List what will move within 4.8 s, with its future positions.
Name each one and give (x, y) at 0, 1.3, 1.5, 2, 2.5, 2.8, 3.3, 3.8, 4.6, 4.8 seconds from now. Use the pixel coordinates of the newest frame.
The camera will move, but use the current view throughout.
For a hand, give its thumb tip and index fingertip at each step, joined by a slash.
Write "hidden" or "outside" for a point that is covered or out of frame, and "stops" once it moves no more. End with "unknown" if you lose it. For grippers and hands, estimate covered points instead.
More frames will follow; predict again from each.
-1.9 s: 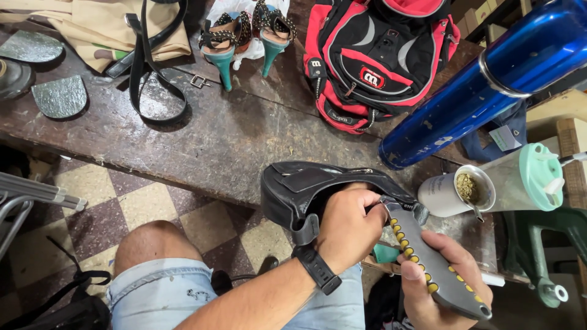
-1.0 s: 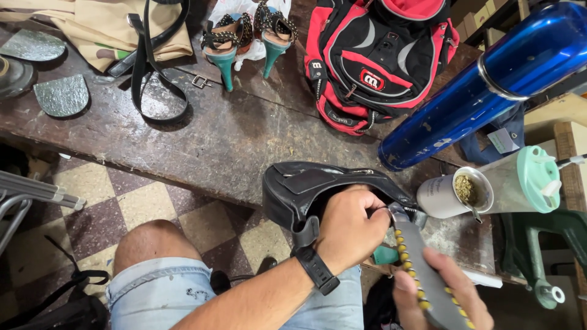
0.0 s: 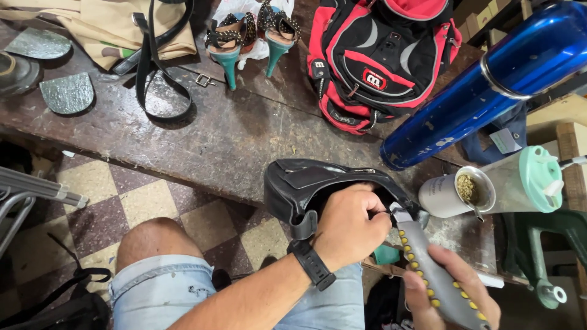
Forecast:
gray and yellow utility knife: (433, 271) (449, 242) (451, 238) (451, 224) (431, 206) (439, 197) (438, 178) (442, 176) (429, 166) (428, 164)
black leather handbag: (332, 192) (333, 191) (334, 191) (332, 190) (329, 191) (330, 179) (346, 175) (362, 175) (357, 172) (356, 173)
left hand: (379, 218)/(380, 228) (381, 219)/(381, 224) (393, 215)/(394, 213) (381, 218)/(384, 225) (375, 231)/(374, 235) (375, 206)/(378, 189) (366, 161)/(372, 153) (374, 151)/(378, 154) (369, 153)/(375, 153) (368, 164)/(375, 157)

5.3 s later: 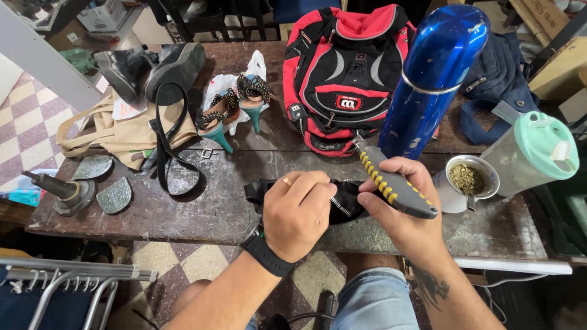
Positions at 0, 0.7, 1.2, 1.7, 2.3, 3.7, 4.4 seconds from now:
gray and yellow utility knife: (393, 182) (400, 170) (387, 168) (372, 156) (387, 173) (390, 225) (382, 206)
black leather handbag: (326, 202) (332, 190) (318, 194) (312, 189) (319, 190) (314, 217) (312, 207)
black fabric lining with zipper: (341, 202) (330, 172) (298, 126) (181, 144) (181, 254) (261, 274) (261, 274)
left hand: (325, 180)/(333, 188) (312, 149)/(316, 139) (237, 31)/(243, 34) outside/(140, 10) (238, 175)/(252, 137) (265, 252)/(270, 241) (258, 244)/(261, 254)
right hand: (361, 199)/(385, 168) (369, 187)/(397, 156) (357, 202)/(391, 161) (346, 175)/(370, 144) (356, 208)/(388, 166) (353, 250)/(390, 221) (350, 231)/(384, 196)

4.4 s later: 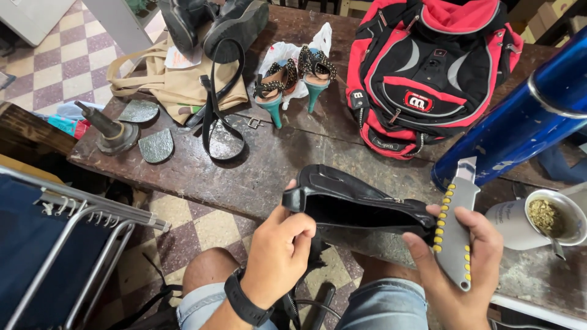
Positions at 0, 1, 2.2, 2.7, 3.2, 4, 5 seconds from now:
gray and yellow utility knife: (456, 225) (456, 205) (487, 309) outside (414, 236) stops
black leather handbag: (362, 204) (329, 134) stops
black fabric lining with zipper: (307, 261) (304, 217) (384, 227) (384, 227) (371, 222) stops
left hand: (302, 229)/(307, 241) (306, 167)/(328, 140) (327, 261)/(331, 251) (380, 270)/(362, 261) (350, 268)/(353, 246) (350, 261)/(352, 249) (365, 269)/(353, 252)
right hand: (408, 241)/(462, 215) (398, 212)/(437, 206) (425, 312)/(451, 301) outside (383, 259)/(389, 237) (383, 254)/(393, 234) (383, 255)/(393, 234)

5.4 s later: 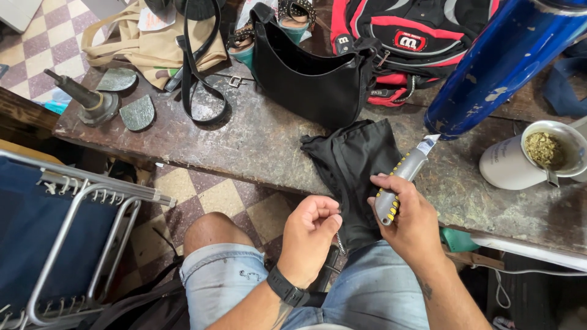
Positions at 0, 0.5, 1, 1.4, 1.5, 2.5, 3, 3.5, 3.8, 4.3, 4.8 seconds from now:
gray and yellow utility knife: (402, 179) (402, 179) (416, 182) (422, 186) (431, 145) (439, 48) (422, 49) (467, 188) (459, 238) (451, 251) (437, 263)
black fabric lining with zipper: (353, 174) (353, 173) (357, 172) (364, 159) (366, 164) (349, 130) (342, 133) (340, 153) (341, 158) (348, 158) (349, 160)
left hand: (338, 218)/(338, 209) (330, 241)/(354, 222) (344, 219)/(351, 214) (362, 181)/(363, 176) (350, 135)/(351, 142) (363, 15)/(347, 42) (348, 11)/(339, 37) (380, 176)/(384, 175) (383, 187)/(387, 191) (395, 200)/(394, 201) (392, 206)/(393, 208)
right hand: (370, 202)/(380, 180) (370, 203)/(380, 179) (376, 207)/(390, 181) (372, 203)/(386, 187) (392, 151)/(418, 135) (386, 56)/(434, 18) (372, 65)/(410, 24) (420, 203)/(445, 180) (436, 286)/(424, 256) (424, 273)/(478, 247) (454, 261)/(433, 253)

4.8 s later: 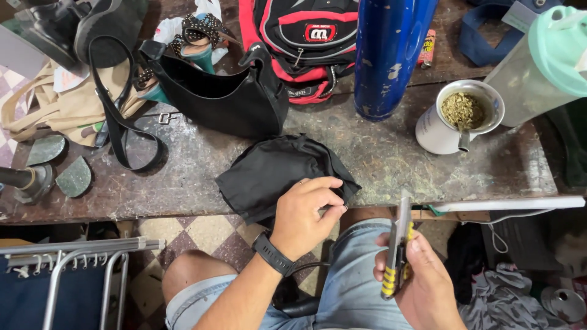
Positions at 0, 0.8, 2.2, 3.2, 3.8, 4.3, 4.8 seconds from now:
gray and yellow utility knife: (398, 248) (375, 253) (397, 249) (364, 202) (403, 248) (354, 203) (376, 165)
left hand: (339, 205)/(340, 207) (333, 212)/(334, 216) (331, 191)/(340, 183) (328, 184)/(334, 178) (330, 186)/(340, 176) (308, 201)/(315, 180) (252, 223)/(258, 204)
right hand: (412, 242)/(394, 238) (376, 257)/(378, 240) (369, 236)/(386, 211) (347, 190)/(365, 179) (373, 232)/(393, 207) (338, 196)/(347, 180) (347, 157)/(360, 141)

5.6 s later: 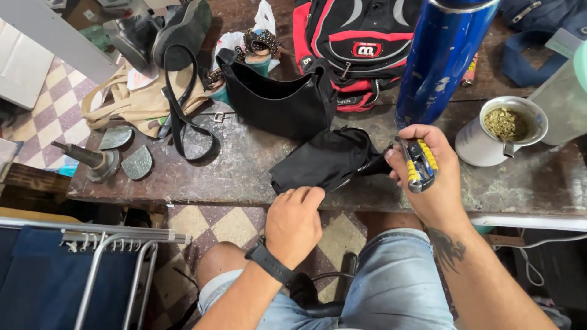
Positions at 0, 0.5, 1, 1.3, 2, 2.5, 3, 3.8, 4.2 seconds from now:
gray and yellow utility knife: (415, 161) (416, 161) (410, 166) (312, 249) (277, 278) (374, 278) (296, 269) (312, 277) (364, 272)
left hand: (314, 206)/(320, 197) (322, 196)/(316, 194) (331, 192)/(331, 191) (338, 203)/(348, 186) (349, 202)/(348, 190) (349, 273)/(355, 247) (318, 294)/(311, 262) (328, 296)/(317, 285) (361, 298)/(344, 229)
right hand: (389, 151)/(401, 135) (393, 152)/(403, 136) (392, 153)/(406, 136) (293, 261)/(280, 220) (285, 273)/(261, 250) (361, 273)/(358, 253) (403, 271)/(411, 255) (420, 301)/(416, 303) (392, 278)/(380, 247)

